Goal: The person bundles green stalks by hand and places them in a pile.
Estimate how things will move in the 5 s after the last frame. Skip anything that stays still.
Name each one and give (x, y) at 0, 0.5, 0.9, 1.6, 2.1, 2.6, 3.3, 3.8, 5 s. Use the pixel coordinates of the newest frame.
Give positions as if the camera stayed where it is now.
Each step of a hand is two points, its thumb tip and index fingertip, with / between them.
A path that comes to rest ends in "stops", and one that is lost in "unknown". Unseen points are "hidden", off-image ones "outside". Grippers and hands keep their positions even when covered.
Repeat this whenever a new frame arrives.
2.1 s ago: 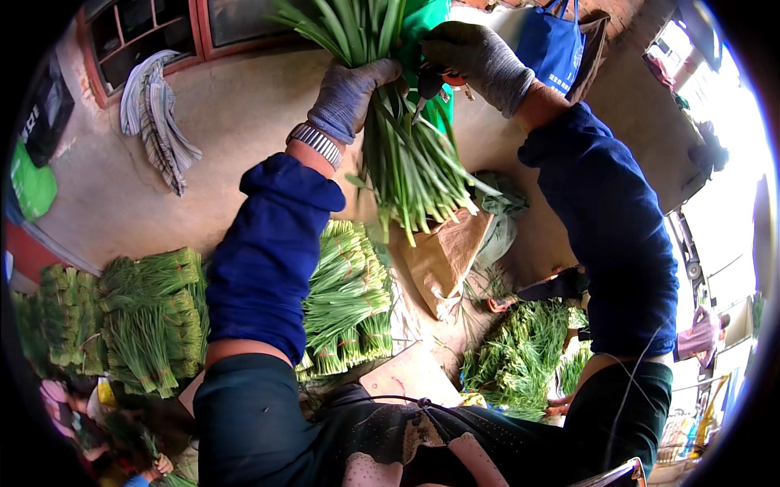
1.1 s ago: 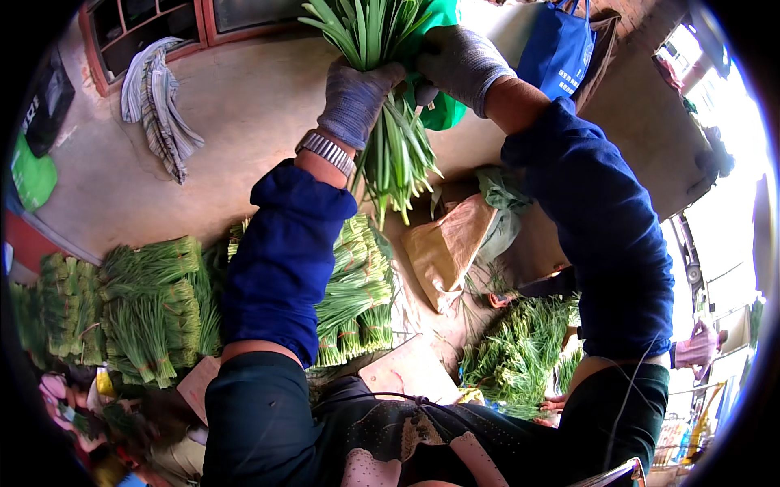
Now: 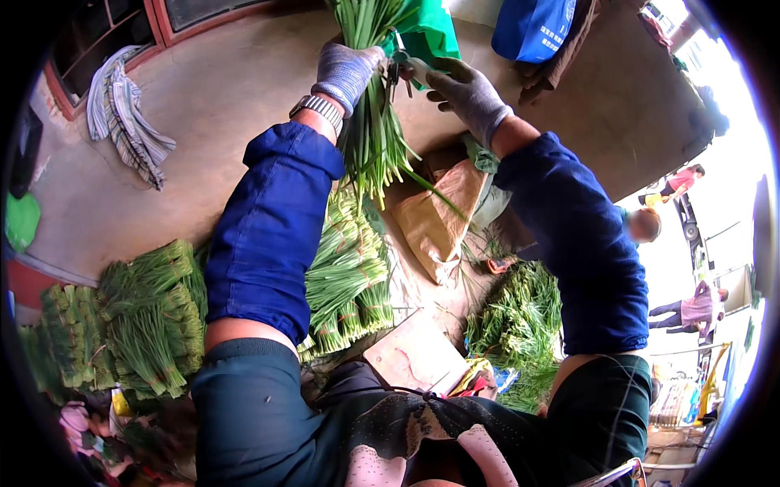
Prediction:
bunch of green stalks: (369, 97) (403, 229) (463, 350) (429, 375) (429, 367) (412, 398) (410, 404) (418, 379) (417, 374)
left hand: (381, 54)/(371, 52) (404, 201)/(396, 179) (469, 336)/(468, 324) (432, 346)/(432, 340) (431, 350)/(436, 342) (408, 374)/(413, 373) (410, 380)/(414, 380) (424, 354)/(429, 351) (402, 349)/(409, 355)
right hand: (426, 75)/(428, 67) (494, 337)/(488, 330) (483, 429)/(486, 424) (445, 416)/(448, 411) (450, 422)/(455, 417) (437, 426)/(433, 410) (448, 459)/(448, 456) (427, 425)/(434, 419) (440, 439)/(442, 439)

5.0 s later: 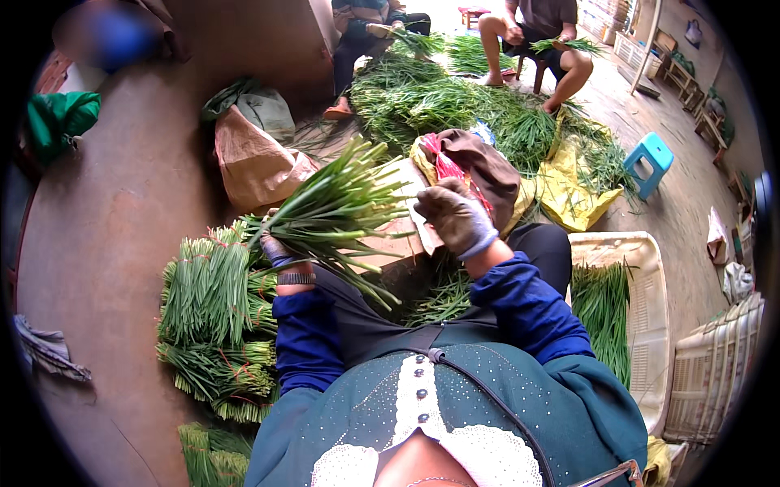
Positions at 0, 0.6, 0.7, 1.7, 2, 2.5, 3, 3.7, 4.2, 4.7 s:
bunch of green stalks: (327, 213) (332, 204) (327, 205) (335, 199) (334, 195) (342, 200) (351, 205) (350, 210) (333, 204) (339, 203)
left hand: (266, 218)/(275, 210) (275, 204)/(288, 193) (272, 207)/(284, 196) (276, 209)/(288, 199) (276, 209)/(286, 200) (282, 205)/(294, 195) (290, 202)/(300, 194) (289, 198)/(301, 194) (267, 210)/(279, 199) (273, 206)/(283, 196)
right hand: (437, 191)/(441, 190) (403, 195)/(398, 202) (420, 194)/(413, 201) (427, 237)/(425, 226) (411, 210)/(405, 213) (413, 199)/(409, 185) (401, 204)/(393, 188) (419, 207)/(416, 199) (437, 276)/(429, 262) (445, 196)/(439, 199)

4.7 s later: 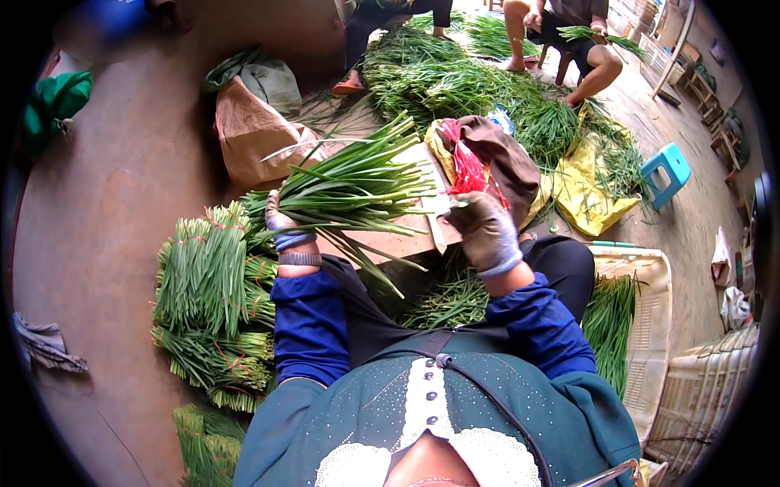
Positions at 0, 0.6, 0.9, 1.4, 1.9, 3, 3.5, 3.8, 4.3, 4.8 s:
bunch of green stalks: (345, 191) (345, 192) (335, 196) (328, 197) (325, 200) (329, 205) (404, 153) (404, 164) (357, 205) (374, 187)
left hand: (271, 193)/(284, 181) (273, 191)/(284, 182) (261, 198)/(273, 186) (257, 199)/(269, 187) (259, 195)/(265, 185) (281, 189)/(286, 182) (438, 184)/(428, 163) (424, 225)/(408, 150) (339, 178)/(337, 166) (297, 175)/(310, 174)
right hand: (469, 200)/(461, 203) (413, 216)/(426, 217) (436, 232)/(442, 224) (457, 253)/(462, 251) (411, 230)/(409, 221) (420, 251)/(437, 178) (400, 217)/(414, 154) (408, 227)/(391, 190) (422, 193)/(407, 164) (500, 175)/(445, 166)

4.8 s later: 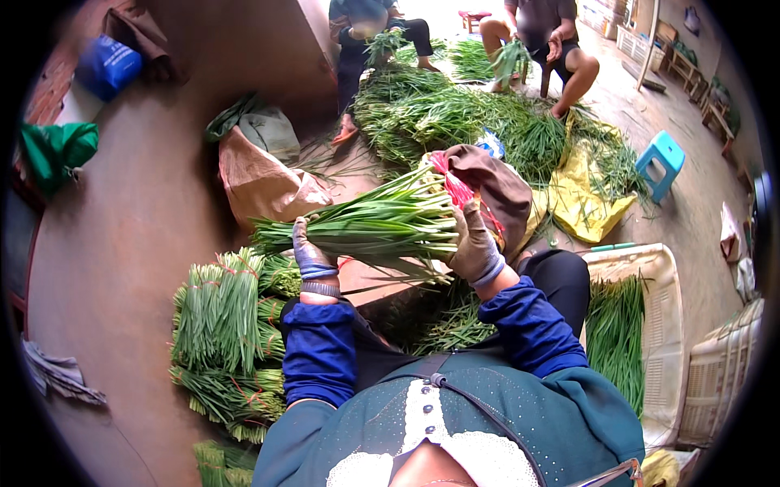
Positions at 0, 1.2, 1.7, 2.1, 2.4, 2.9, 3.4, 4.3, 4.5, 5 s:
bunch of green stalks: (369, 226) (345, 219) (361, 223) (350, 221) (343, 224) (344, 240) (349, 248) (345, 253) stops
left hand: (297, 221)/(309, 219) (279, 235)/(296, 218) (293, 226)/(307, 220) (286, 232)/(304, 220) (277, 232)/(298, 218) (277, 230)/(295, 221) (280, 226)/(294, 222) (268, 230)/(279, 227) stops
right hand: (478, 203)/(429, 201) (475, 278)/(468, 265) (400, 234)/(401, 212) (441, 235)/(436, 235) (453, 293)/(445, 275) (455, 276)/(445, 274) (427, 244)/(418, 230) (460, 275)/(451, 268) (452, 256)/(443, 252) (410, 262)/(409, 259)

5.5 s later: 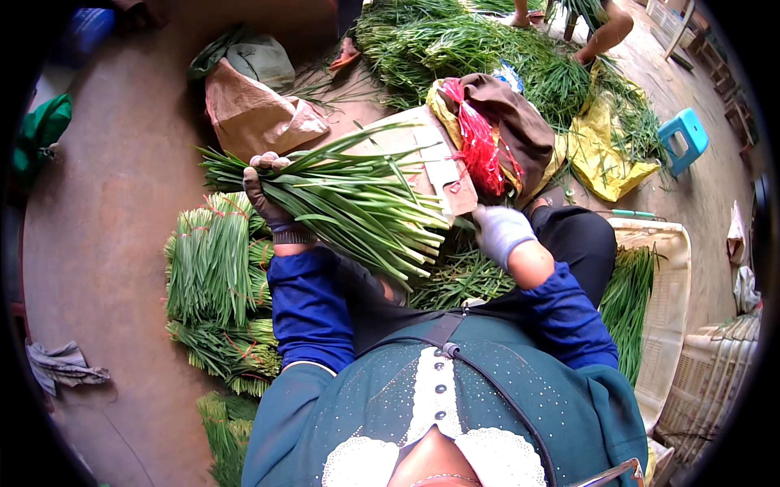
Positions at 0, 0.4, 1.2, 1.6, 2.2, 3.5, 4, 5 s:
bunch of green stalks: (341, 198) (338, 193) (332, 187) (326, 187) (323, 190) (324, 196) (328, 194) (334, 207)
left hand: (247, 175)/(258, 167) (244, 174)/(256, 166) (240, 179)/(248, 167) (241, 177)/(253, 163) (239, 180)/(254, 164) (234, 184)/(246, 168) (245, 182)/(252, 169) (253, 178)/(260, 168)
right hand: (479, 229)/(480, 223) (441, 233)/(438, 219) (477, 262)/(469, 248) (403, 246)/(398, 230) (400, 213)/(391, 212) (452, 240)/(451, 238) (411, 222)/(403, 196) (410, 194)/(408, 183)

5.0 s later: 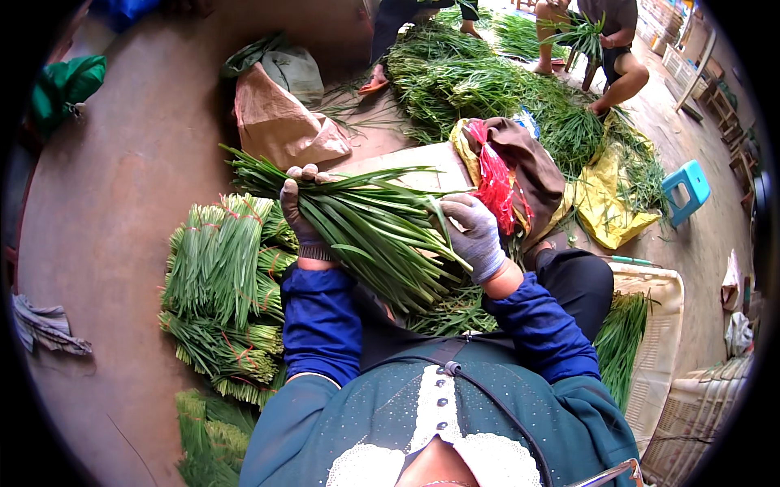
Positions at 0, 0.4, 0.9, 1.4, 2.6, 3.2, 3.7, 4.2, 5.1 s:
bunch of green stalks: (363, 225) (362, 223) (352, 222) (353, 233) (352, 218) (345, 171) (358, 168) (363, 166) (375, 157)
left hand: (289, 185)/(297, 177) (283, 184)/(289, 177) (272, 186)/(282, 180) (268, 192)/(277, 186) (281, 179)/(290, 173) (271, 191)/(288, 173) (282, 183)/(300, 165) (284, 181)/(302, 162) (288, 179)/(306, 160)
right hand: (435, 223)/(435, 212) (442, 218)/(443, 200) (485, 215)/(481, 206) (481, 207)/(484, 186) (439, 221)/(434, 218) (477, 297)/(467, 280) (452, 206)/(457, 197) (472, 249)/(469, 240) (433, 244)/(417, 240)

